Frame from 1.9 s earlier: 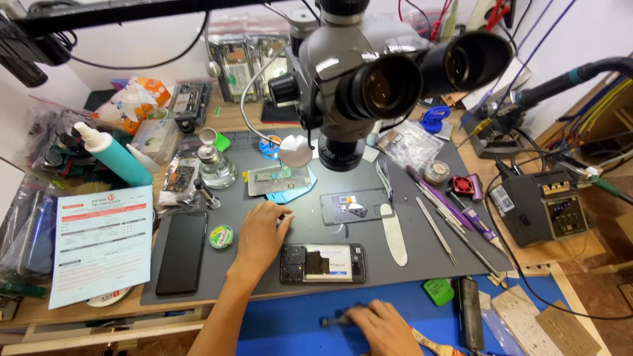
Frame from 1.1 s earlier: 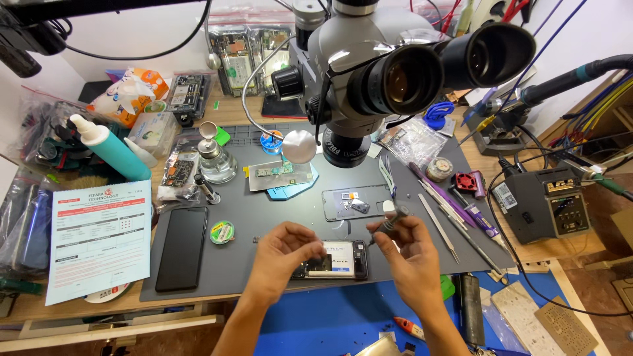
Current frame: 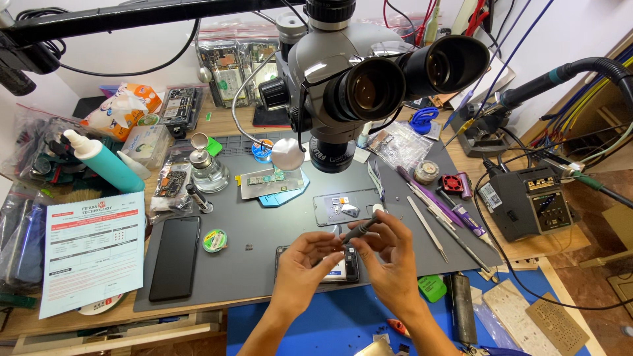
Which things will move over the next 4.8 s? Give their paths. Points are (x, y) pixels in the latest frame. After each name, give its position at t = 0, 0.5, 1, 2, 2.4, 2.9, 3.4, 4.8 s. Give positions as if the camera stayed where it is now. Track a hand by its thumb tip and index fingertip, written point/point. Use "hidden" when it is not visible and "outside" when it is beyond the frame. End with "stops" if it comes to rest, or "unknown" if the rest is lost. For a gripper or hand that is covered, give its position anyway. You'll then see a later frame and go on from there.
grey precision screwdriver: (360, 229) (353, 228) (350, 231) (349, 233) (347, 232) (377, 225) (380, 232) (357, 231)
left hand: (342, 256)/(335, 236) (340, 266)/(339, 260) (339, 268)/(340, 261) (323, 216)/(322, 215) (331, 214)/(327, 216) (328, 223)/(328, 220) (342, 248)/(337, 243) (343, 261)/(344, 252)
right hand: (355, 245)/(375, 214) (353, 242)/(357, 214) (348, 243)/(352, 220) (350, 242)/(349, 224) (348, 240)/(345, 225) (375, 235)/(380, 212) (376, 245)/(407, 217) (356, 246)/(359, 217)

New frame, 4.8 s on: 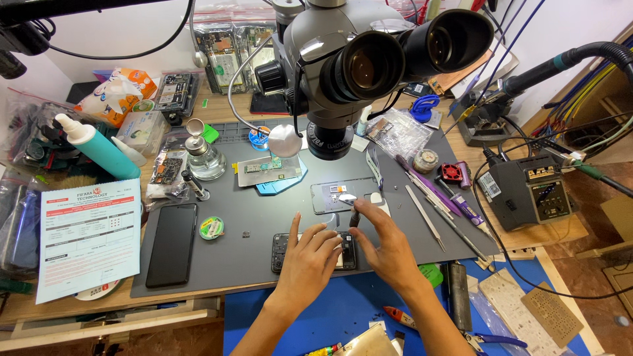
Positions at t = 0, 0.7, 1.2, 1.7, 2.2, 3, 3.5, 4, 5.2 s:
grey precision screwdriver: (354, 219) (353, 221) (351, 221) (381, 218) (379, 224) (378, 225) (379, 224) (374, 221) (351, 225)
left hand: (340, 248)/(342, 240) (331, 205)/(329, 206) (330, 205)/(326, 205) (336, 229)/(330, 220) (337, 234)/(339, 225) (338, 232)/(339, 223) (339, 233)/(339, 223) (343, 238)/(342, 222) (290, 208)/(298, 201)
right hand: (353, 233)/(357, 204) (362, 229)/(353, 210) (353, 231)/(351, 212) (382, 228)/(407, 206) (376, 235)/(403, 214) (375, 236)/(404, 218) (375, 234)/(406, 215) (369, 235)/(398, 211) (351, 238)/(354, 211)

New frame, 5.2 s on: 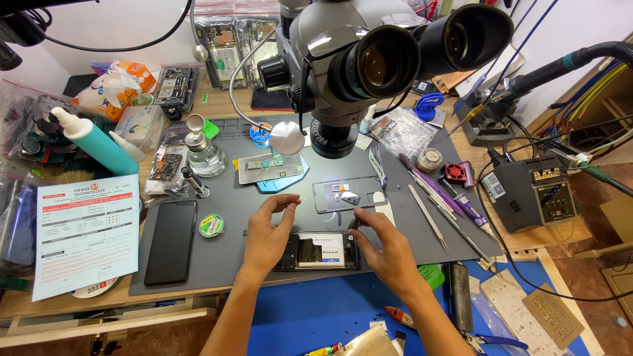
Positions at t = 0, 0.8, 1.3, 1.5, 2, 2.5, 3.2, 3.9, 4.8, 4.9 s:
grey precision screwdriver: (354, 224) (358, 224) (350, 225) (375, 217) (392, 222) (389, 226) (367, 226) (361, 232) stops
left hand: (292, 207)/(300, 199) (326, 192)/(324, 194) (327, 191)/(325, 195) (325, 189)/(323, 194) (339, 227)/(340, 215) (348, 237)/(356, 220) (347, 245)/(349, 212) (295, 211)/(302, 197) (331, 195)/(329, 195) (332, 194)/(330, 194)
right hand: (353, 238)/(358, 210) (357, 235)/(357, 220) (354, 236)/(351, 214) (377, 226)/(383, 204) (390, 234)/(422, 205) (383, 239)/(415, 213) (366, 242)/(378, 213) (368, 243)/(364, 218) (360, 243)/(362, 227) (362, 243)/(360, 223)

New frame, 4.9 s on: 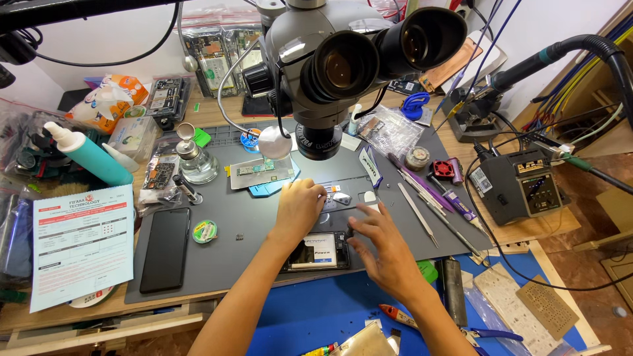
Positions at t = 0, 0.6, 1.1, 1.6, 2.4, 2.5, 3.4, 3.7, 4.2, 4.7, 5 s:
grey precision screwdriver: (350, 231) (371, 221) (375, 231) (379, 233) (349, 226) (346, 229) (345, 230) (349, 223) (355, 225) (381, 221) (376, 234)
left hand: (325, 196)/(323, 196) (331, 219)/(328, 217) (340, 242)/(338, 235) (340, 244)/(337, 234) (302, 223)/(301, 209) (302, 224)/(302, 210) (310, 199)/(315, 196) (321, 197)/(320, 200) (325, 199)/(321, 205) (338, 233)/(331, 220) (343, 249)/(338, 235)
right hand: (352, 242)/(349, 222) (371, 235)/(374, 206) (375, 242)/(402, 217) (374, 245)/(409, 226) (351, 241)/(350, 214) (350, 242)/(345, 213) (349, 242)/(343, 217) (346, 238)/(347, 215) (357, 238)/(361, 212) (381, 232)/(405, 199) (376, 245)/(401, 212)

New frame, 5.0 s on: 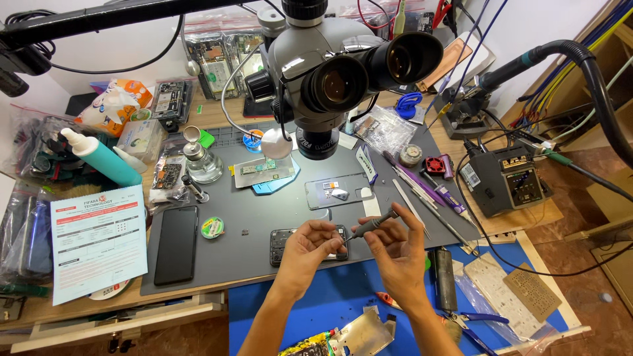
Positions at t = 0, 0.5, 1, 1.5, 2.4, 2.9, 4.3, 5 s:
grey precision screwdriver: (369, 226) (355, 238) (353, 231) (356, 228) (357, 228) (357, 226) (374, 231) (372, 243)
left hand: (340, 241)/(335, 228) (335, 255)/(328, 239) (331, 264)/(323, 221) (339, 257)/(331, 217) (319, 205)/(319, 200) (330, 198)/(328, 196) (343, 243)/(338, 236) (343, 244)/(338, 238)
right hand: (369, 236)/(391, 206) (353, 251)/(374, 221) (352, 246)/(356, 216) (356, 238)/(359, 213) (358, 234)/(355, 213) (356, 232)/(354, 214) (373, 244)/(398, 216) (370, 254)/(396, 236)

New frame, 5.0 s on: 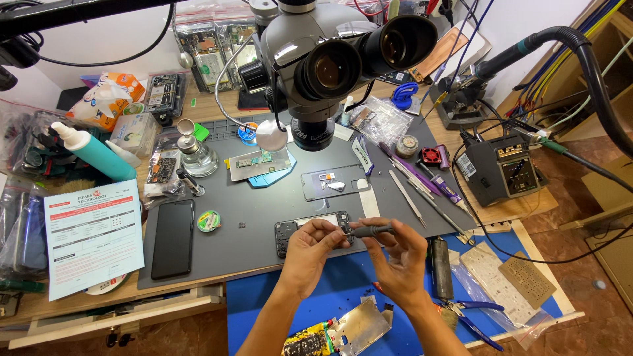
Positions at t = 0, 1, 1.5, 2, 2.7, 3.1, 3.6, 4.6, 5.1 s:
grey precision screwdriver: (369, 231) (355, 229) (357, 229) (360, 228) (376, 217) (382, 207) (370, 212) (353, 226) (345, 230)
left hand: (340, 235)/(335, 228) (294, 215)/(298, 202) (306, 192)/(309, 184) (323, 186)/(316, 189) (320, 185)/(316, 191) (327, 211)/(335, 215) (333, 223)/(342, 224) (283, 211)/(284, 198) (258, 216)/(262, 207)
right hand: (367, 243)/(392, 224) (354, 239)/(354, 211) (362, 241)/(355, 218) (357, 238)/(358, 216) (372, 229)/(385, 202) (378, 219)/(410, 193) (365, 224)/(394, 200) (350, 242)/(352, 211) (345, 243)/(347, 218)

